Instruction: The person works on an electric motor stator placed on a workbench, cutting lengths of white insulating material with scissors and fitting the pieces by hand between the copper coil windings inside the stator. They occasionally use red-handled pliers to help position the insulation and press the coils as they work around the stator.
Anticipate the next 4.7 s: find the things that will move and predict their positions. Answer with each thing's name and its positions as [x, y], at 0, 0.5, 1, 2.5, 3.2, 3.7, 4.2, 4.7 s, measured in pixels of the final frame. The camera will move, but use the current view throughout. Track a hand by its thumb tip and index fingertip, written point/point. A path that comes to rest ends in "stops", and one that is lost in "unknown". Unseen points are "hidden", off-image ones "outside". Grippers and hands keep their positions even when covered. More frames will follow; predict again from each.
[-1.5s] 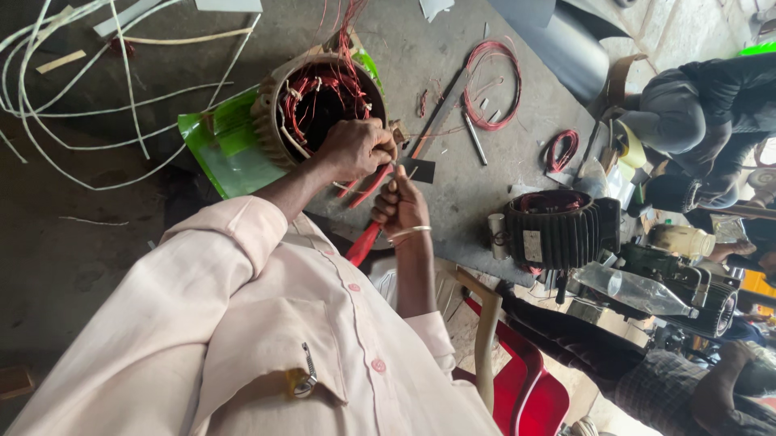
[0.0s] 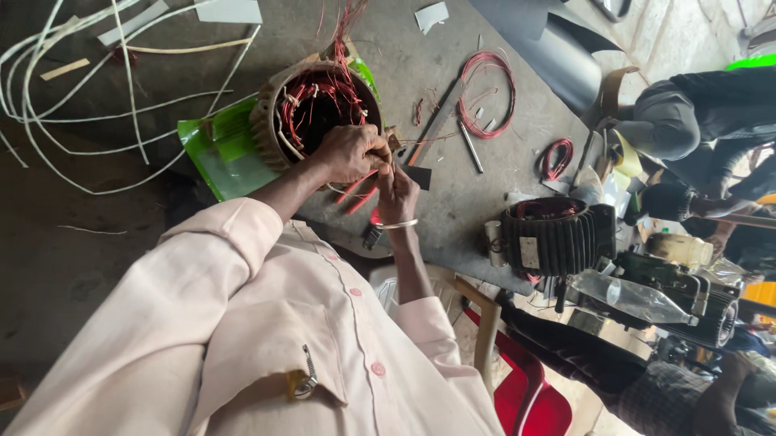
red-handled scissors: [378, 211] [451, 174] [450, 177] [379, 245] [354, 235] [357, 234] [351, 232] [398, 216]
right hand: [380, 161]/[383, 180] [382, 182]/[400, 172] [380, 188]/[401, 178] [386, 205]/[397, 181] [392, 189]/[392, 177] [393, 186]/[386, 176] [385, 180]/[367, 184] [374, 188]/[379, 183]

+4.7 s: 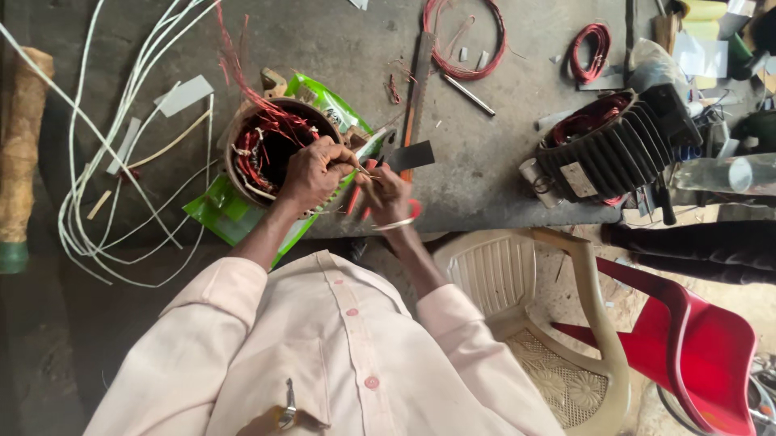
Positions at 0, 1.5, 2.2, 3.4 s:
red-handled scissors: [399, 201] [424, 196] [382, 213] [433, 176]
right hand: [363, 184]/[367, 177] [358, 167]/[378, 168] [367, 150]/[369, 162] [372, 187]/[395, 176]

